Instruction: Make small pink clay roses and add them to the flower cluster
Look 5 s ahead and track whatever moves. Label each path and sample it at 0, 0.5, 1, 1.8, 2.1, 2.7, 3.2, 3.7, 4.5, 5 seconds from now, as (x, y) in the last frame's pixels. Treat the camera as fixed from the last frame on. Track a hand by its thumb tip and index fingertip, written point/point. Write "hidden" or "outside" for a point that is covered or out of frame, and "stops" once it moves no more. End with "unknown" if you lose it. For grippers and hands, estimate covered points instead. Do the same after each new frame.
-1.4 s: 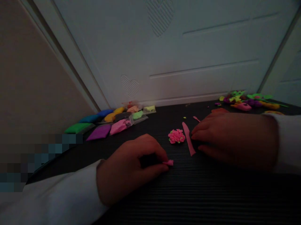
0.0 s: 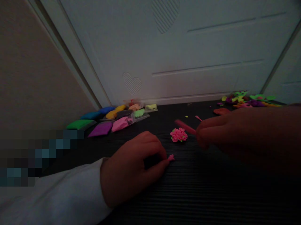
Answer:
small pink clay rose: (171, 157) (173, 163) (173, 159) (171, 154) (172, 151) stops
pink plastic clay knife: (193, 131) (193, 123) (187, 143) (186, 154) (184, 157) (182, 159) (180, 161) (177, 162) (180, 167) (189, 137)
left hand: (166, 160)/(167, 168) (162, 162)/(165, 169) (163, 163)/(165, 167) (165, 154)/(164, 165) (160, 153)/(163, 163) (159, 152)/(168, 158) (161, 153)/(167, 161) (160, 152)/(162, 158) (159, 151)/(160, 156) (166, 159)/(169, 164)
right hand: (207, 141)/(195, 142) (195, 122)/(186, 123) (195, 141)/(189, 149) (201, 160)/(190, 162) (202, 163)/(191, 166) (200, 162)/(193, 169) (203, 168)/(192, 169) (174, 175)/(170, 164) (199, 173)/(190, 177) unknown

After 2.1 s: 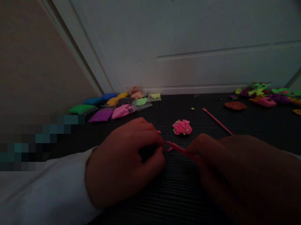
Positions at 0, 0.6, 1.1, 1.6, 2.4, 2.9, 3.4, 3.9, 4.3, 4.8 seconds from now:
pink plastic clay knife: (189, 154) (186, 155) (184, 156) (181, 157) (183, 164) (195, 131) (201, 115) (195, 113) stops
left hand: (160, 146)/(163, 156) (160, 145)/(170, 151) (161, 146)/(168, 155) (161, 144)/(162, 151) (159, 143)/(161, 149) (167, 152)/(170, 158) (156, 134)/(159, 136) (154, 127)/(156, 129) (151, 125)/(157, 126) (171, 147)/(169, 147)
right hand: (207, 161)/(195, 163) (205, 160)/(195, 165) (208, 167)/(195, 166) (174, 170)/(170, 158) (203, 172)/(192, 175) unknown

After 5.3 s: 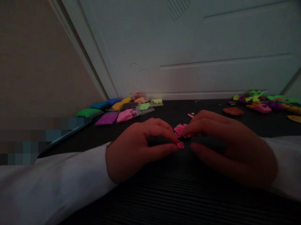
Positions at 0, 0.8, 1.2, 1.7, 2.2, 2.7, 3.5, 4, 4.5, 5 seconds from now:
small pink clay rose: (181, 145) (188, 156) (188, 154) (189, 154) (189, 154) (180, 137) (180, 135) (179, 136) (182, 142) (181, 140)
left hand: (175, 146)/(181, 148) (186, 159)/(189, 161) (186, 165)/(188, 158) (185, 157)/(191, 159) (187, 160)/(187, 159) (182, 143)/(178, 144) (180, 139)/(177, 140) (181, 140)/(177, 140) (182, 148)/(183, 144) (181, 144)/(181, 139)
right hand: (195, 142)/(180, 139) (189, 155)/(182, 156) (191, 154)/(186, 157) (193, 154)/(186, 157) (194, 153)/(188, 156) (197, 120)/(190, 117) (185, 129)/(179, 123) (187, 131)/(178, 117) unknown

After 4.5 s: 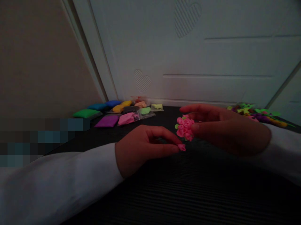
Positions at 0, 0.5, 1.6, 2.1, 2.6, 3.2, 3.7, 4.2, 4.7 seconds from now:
small pink clay rose: (182, 148) (181, 145) (181, 144) (181, 144) (182, 153) (183, 149) (180, 143) (176, 139) (177, 138)
left hand: (182, 152)/(182, 149) (182, 149)/(181, 144) (182, 147)/(180, 149) (184, 147)/(181, 149) (185, 156)/(184, 155) (186, 155)/(182, 152) (184, 148)/(181, 146) (175, 147)/(176, 144) (172, 143)/(170, 142)

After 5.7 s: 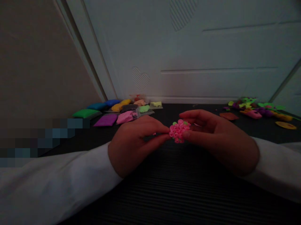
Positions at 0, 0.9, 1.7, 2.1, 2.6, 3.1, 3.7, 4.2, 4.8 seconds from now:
left hand: (169, 136)/(170, 138) (167, 135)/(171, 132) (175, 144)/(176, 134) (180, 140)/(176, 136) (173, 132)/(176, 131) (173, 132)/(172, 133) (175, 132)/(171, 134) (175, 133)/(171, 136) (175, 134)/(171, 138)
right hand: (177, 141)/(178, 119) (178, 137)/(178, 118) (176, 138)/(176, 119) (179, 136)/(176, 120) stops

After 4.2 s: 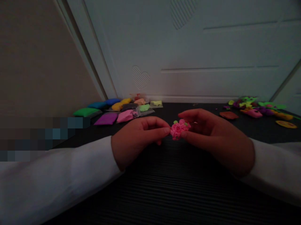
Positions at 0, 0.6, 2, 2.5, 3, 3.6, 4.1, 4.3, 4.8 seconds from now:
pink clay flower cluster: (180, 129) (179, 130) (179, 131) (177, 130) (174, 133) (177, 134) (178, 131) stops
left hand: (175, 131)/(171, 134) (175, 132)/(171, 136) (180, 141)/(178, 121) (178, 144)/(174, 119) (175, 138)/(172, 118) (179, 140)/(176, 121) (176, 140)/(175, 120) (176, 136)/(173, 119) (177, 136)/(173, 119)
right hand: (178, 134)/(176, 118) (178, 134)/(176, 119) (174, 133)/(174, 122) (173, 136)/(174, 123) (184, 116)/(179, 117) (175, 137)/(175, 122) (176, 134)/(177, 120) (176, 134)/(177, 121) (174, 136)/(176, 122)

